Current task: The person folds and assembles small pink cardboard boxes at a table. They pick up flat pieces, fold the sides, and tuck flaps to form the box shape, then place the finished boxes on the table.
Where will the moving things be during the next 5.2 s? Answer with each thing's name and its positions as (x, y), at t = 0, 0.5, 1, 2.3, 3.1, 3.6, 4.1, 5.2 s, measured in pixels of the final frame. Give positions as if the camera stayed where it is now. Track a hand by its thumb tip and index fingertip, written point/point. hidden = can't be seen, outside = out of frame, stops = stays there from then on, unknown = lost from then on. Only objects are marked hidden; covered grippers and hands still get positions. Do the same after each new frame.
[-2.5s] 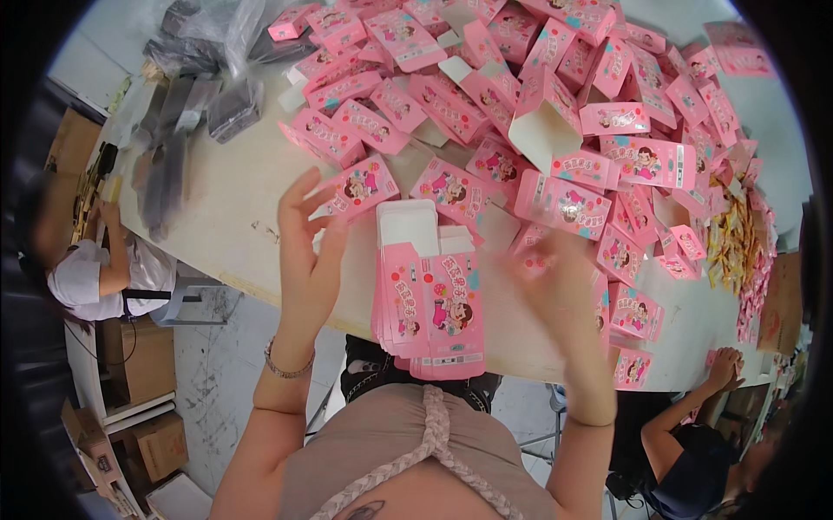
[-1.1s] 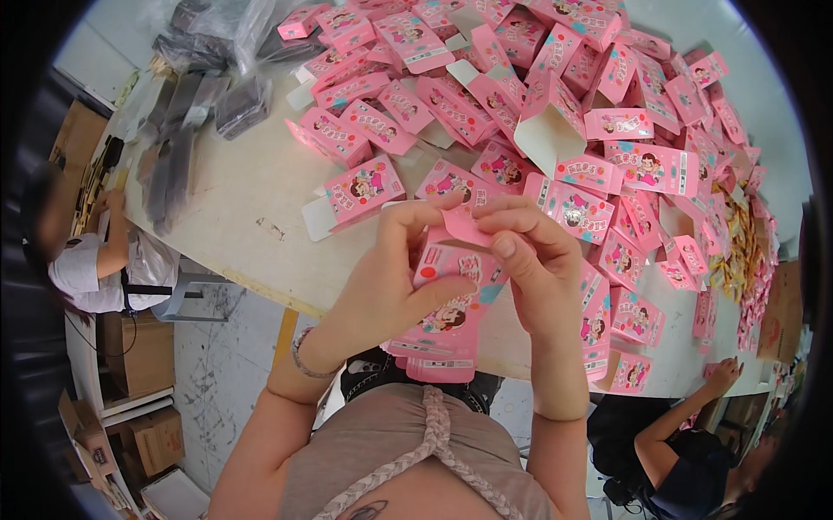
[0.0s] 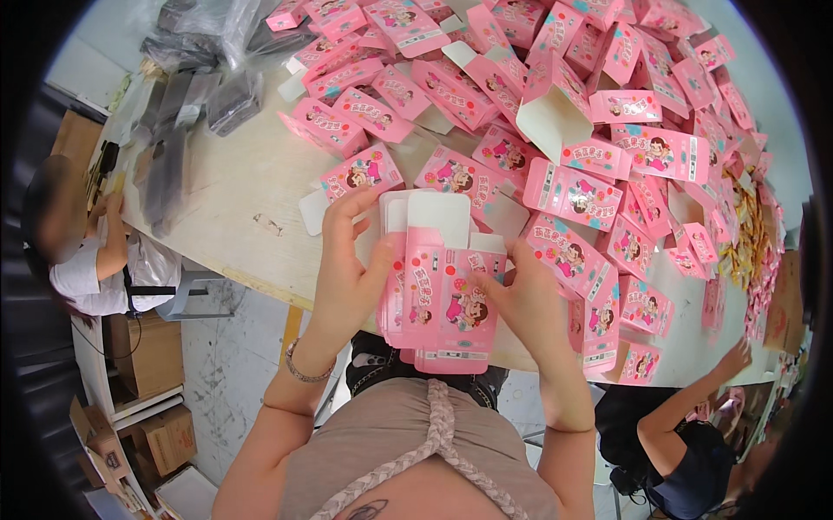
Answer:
pink cardboard box: (450, 294) (432, 255) (451, 267) (459, 271) hidden hidden hidden hidden
pink cardboard box: hidden hidden hidden hidden (438, 257) (481, 245) (477, 267) hidden
left hand: (387, 238)/(373, 191) (414, 212)/(402, 113) (470, 290)/(450, 204) (474, 304)/(464, 256) (411, 225)/(414, 189) (481, 234)/(448, 126) (482, 280)/(465, 195) (363, 232)/(339, 188)
right hand: (476, 282)/(501, 247) (422, 352)/(464, 206) (467, 249)/(475, 219) (476, 302)/(465, 236) (485, 298)/(488, 260) (475, 242)/(568, 134) (524, 201)/(512, 195) (449, 271)/(482, 219)

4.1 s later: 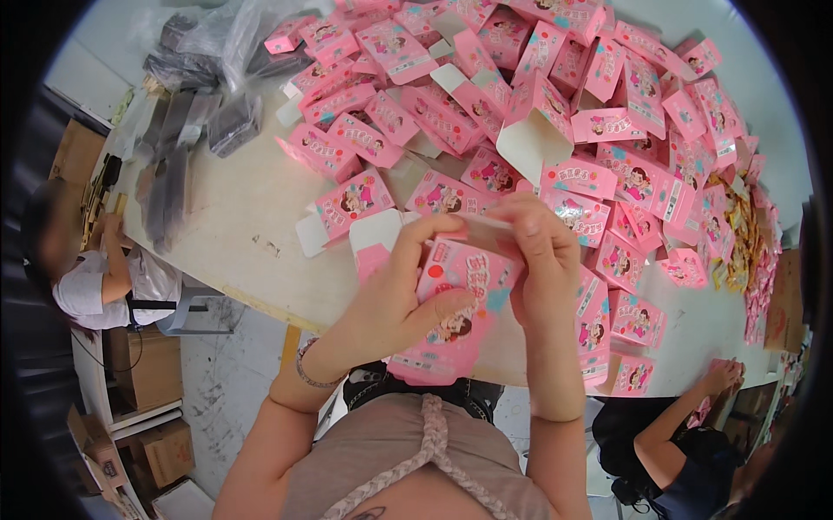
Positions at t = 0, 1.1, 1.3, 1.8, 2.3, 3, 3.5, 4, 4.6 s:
pink cardboard box: hidden (425, 288) (418, 271) (469, 266) (441, 284) hidden hidden hidden hidden
pink cardboard box: hidden hidden hidden hidden hidden (412, 296) (414, 272) (465, 265) (446, 292)
left hand: (468, 300)/(450, 222) (356, 255)/(334, 213) (383, 255)/(367, 213) (467, 289)/(434, 189) (447, 301)/(414, 217) (293, 238)/(268, 202) (388, 251)/(386, 211) (473, 290)/(441, 205) (461, 314)/(429, 228)
right hand: (504, 227)/(493, 221) (439, 292)/(470, 241) (457, 307)/(466, 263) (456, 260)/(514, 182) (469, 231)/(458, 213) (437, 238)/(479, 169) (445, 310)/(443, 276) (451, 265)/(494, 203) (473, 267)/(466, 234)

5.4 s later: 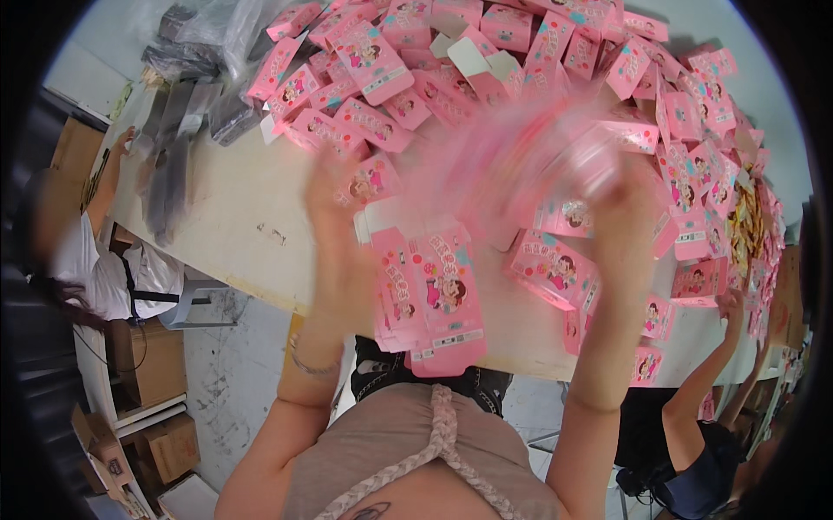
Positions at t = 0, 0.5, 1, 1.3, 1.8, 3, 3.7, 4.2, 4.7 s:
pink cardboard box: (429, 289) (463, 264) (498, 248) (465, 292) (442, 317) hidden hidden hidden hidden
pink cardboard box: hidden (404, 314) (404, 314) (404, 314) (404, 314) (449, 280) (477, 286) (466, 291) (448, 302)
left hand: (390, 231)/(360, 173) (377, 248)/(361, 209) (496, 244)/(486, 161) (500, 292)/(502, 217) (466, 320)/(445, 228) (362, 259)/(346, 216) (491, 302)/(464, 204) (476, 304)/(440, 223) (458, 308)/(451, 252)
right hand: (525, 225)/(539, 166) (478, 289)/(488, 263) (512, 260)/(577, 195) (539, 262)/(555, 210) (499, 255)/(496, 231) (467, 291)/(485, 251) (463, 280)/(491, 229) (491, 270)/(485, 235) (470, 321)/(460, 272)

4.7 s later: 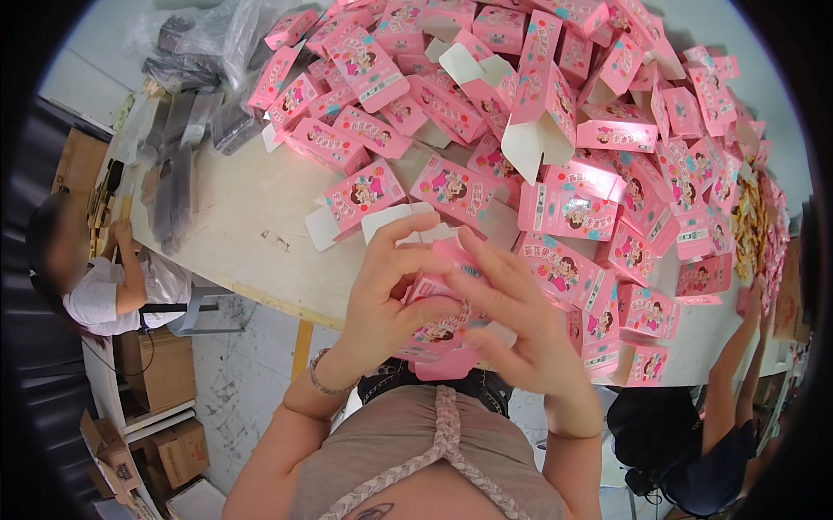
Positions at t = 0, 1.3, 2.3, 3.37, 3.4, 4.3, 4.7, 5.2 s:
pink cardboard box: hidden (483, 283) (443, 295) hidden hidden hidden hidden hidden
pink cardboard box: hidden hidden hidden (424, 236) (428, 234) (441, 327) (427, 321) hidden
left hand: (454, 311)/(444, 255) (489, 287)/(470, 204) (441, 269)/(434, 224) (382, 210)/(382, 181) (383, 206)/(387, 178) (452, 330)/(430, 262) (435, 338)/(413, 263) (248, 242)/(234, 205)
right hand: (465, 323)/(452, 275) (482, 270)/(506, 220) (462, 300)/(441, 235) (460, 291)/(457, 237) (458, 295)/(454, 234) (483, 266)/(482, 249) (451, 304)/(441, 275) (461, 175)/(512, 102)

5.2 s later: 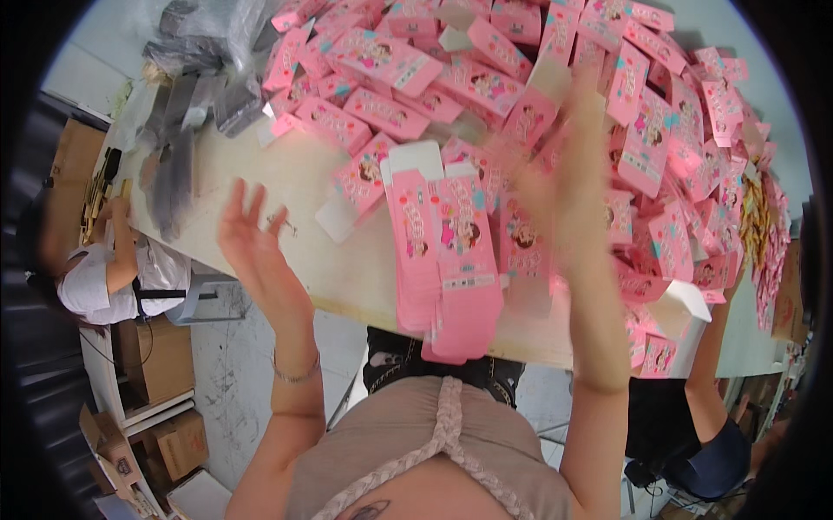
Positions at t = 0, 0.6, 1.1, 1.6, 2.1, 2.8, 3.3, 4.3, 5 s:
pink cardboard box: (442, 231) (456, 223) (462, 236) (466, 181) (474, 190) (471, 210) (465, 213) hidden hidden
pink cardboard box: hidden hidden hidden (364, 295) (364, 295) (364, 295) (364, 295) (364, 295) (348, 287)
left hand: (257, 226)/(241, 187) (392, 176)/(379, 158) (425, 198)/(440, 126) (479, 161)/(452, 78) (485, 188)/(474, 120) (490, 202)/(496, 131) (482, 195)/(486, 138) (376, 104)/(390, 95) (341, 194)/(318, 162)
right hand: (485, 157)/(538, 86) (484, 252)/(496, 233) (442, 260)/(507, 145) (465, 165)/(502, 138) (532, 136)/(509, 126) (510, 159)/(505, 131) (512, 196)/(515, 160) (486, 198)/(512, 129) (376, 232)/(369, 209)

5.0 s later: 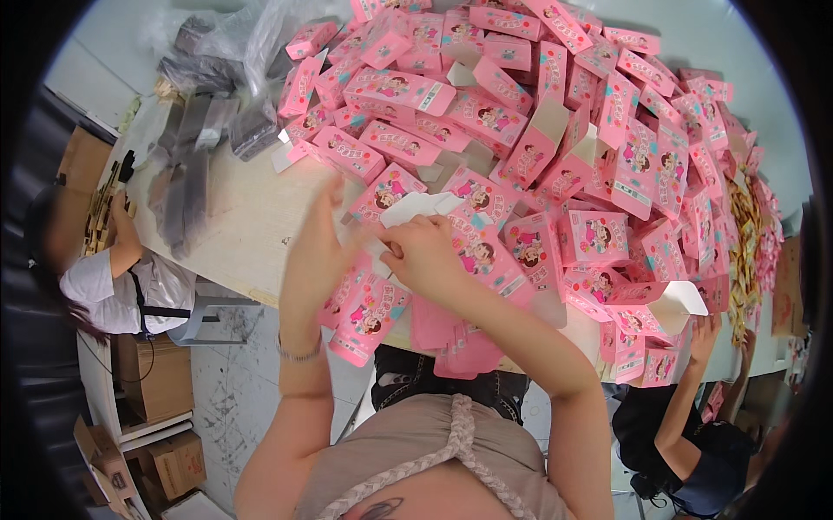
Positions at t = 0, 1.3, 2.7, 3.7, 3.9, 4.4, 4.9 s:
pink cardboard box: (367, 305) (510, 296) hidden hidden hidden hidden hidden
pink cardboard box: (482, 266) (482, 266) (457, 246) (510, 263) (507, 286) (485, 286) (442, 236)
left hand: (363, 218)/(341, 188) (505, 297)/(482, 229) (422, 255)/(402, 220) (505, 282)/(473, 199) (497, 295)/(478, 230) (483, 307)/(459, 238) (413, 227)/(376, 164)
right hand: (391, 256)/(385, 234) (507, 268)/(527, 232) (473, 255)/(498, 207) (499, 256)/(521, 217) (529, 221)/(533, 215) (490, 286)/(487, 243) (444, 208)/(430, 173)

